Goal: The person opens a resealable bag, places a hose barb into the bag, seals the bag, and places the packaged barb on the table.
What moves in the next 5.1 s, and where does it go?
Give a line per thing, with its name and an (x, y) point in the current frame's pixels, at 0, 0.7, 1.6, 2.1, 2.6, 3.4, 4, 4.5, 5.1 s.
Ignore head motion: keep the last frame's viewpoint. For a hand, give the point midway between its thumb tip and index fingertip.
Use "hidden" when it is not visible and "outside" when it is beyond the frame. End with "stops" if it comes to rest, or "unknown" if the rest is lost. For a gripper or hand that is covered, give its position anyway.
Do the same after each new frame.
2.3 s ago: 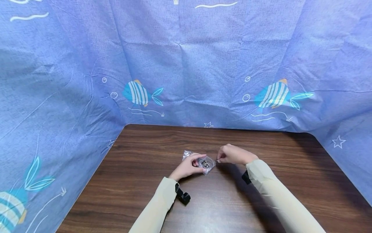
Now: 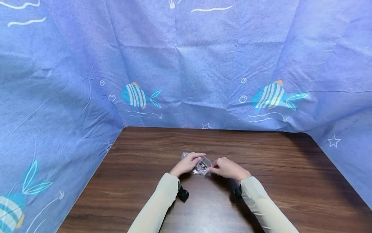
clear resealable plastic bag: (199, 164) (200, 166) (200, 163) (209, 158) (210, 159) (208, 160) stops
left hand: (203, 157) (204, 160) (199, 150) (202, 148) (201, 148) (200, 147) (201, 147) stops
right hand: (211, 173) (205, 179) (218, 159) (222, 146) (222, 148) (221, 148) (217, 149) stops

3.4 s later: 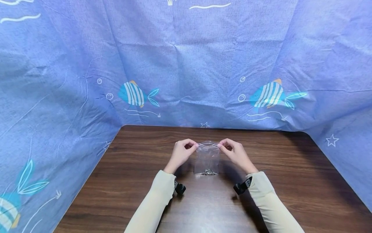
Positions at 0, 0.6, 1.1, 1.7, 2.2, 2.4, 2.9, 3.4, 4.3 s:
right hand: (219, 147) (216, 148) (216, 148) (215, 147) (213, 147) (213, 147) (211, 147) (209, 147) (215, 148)

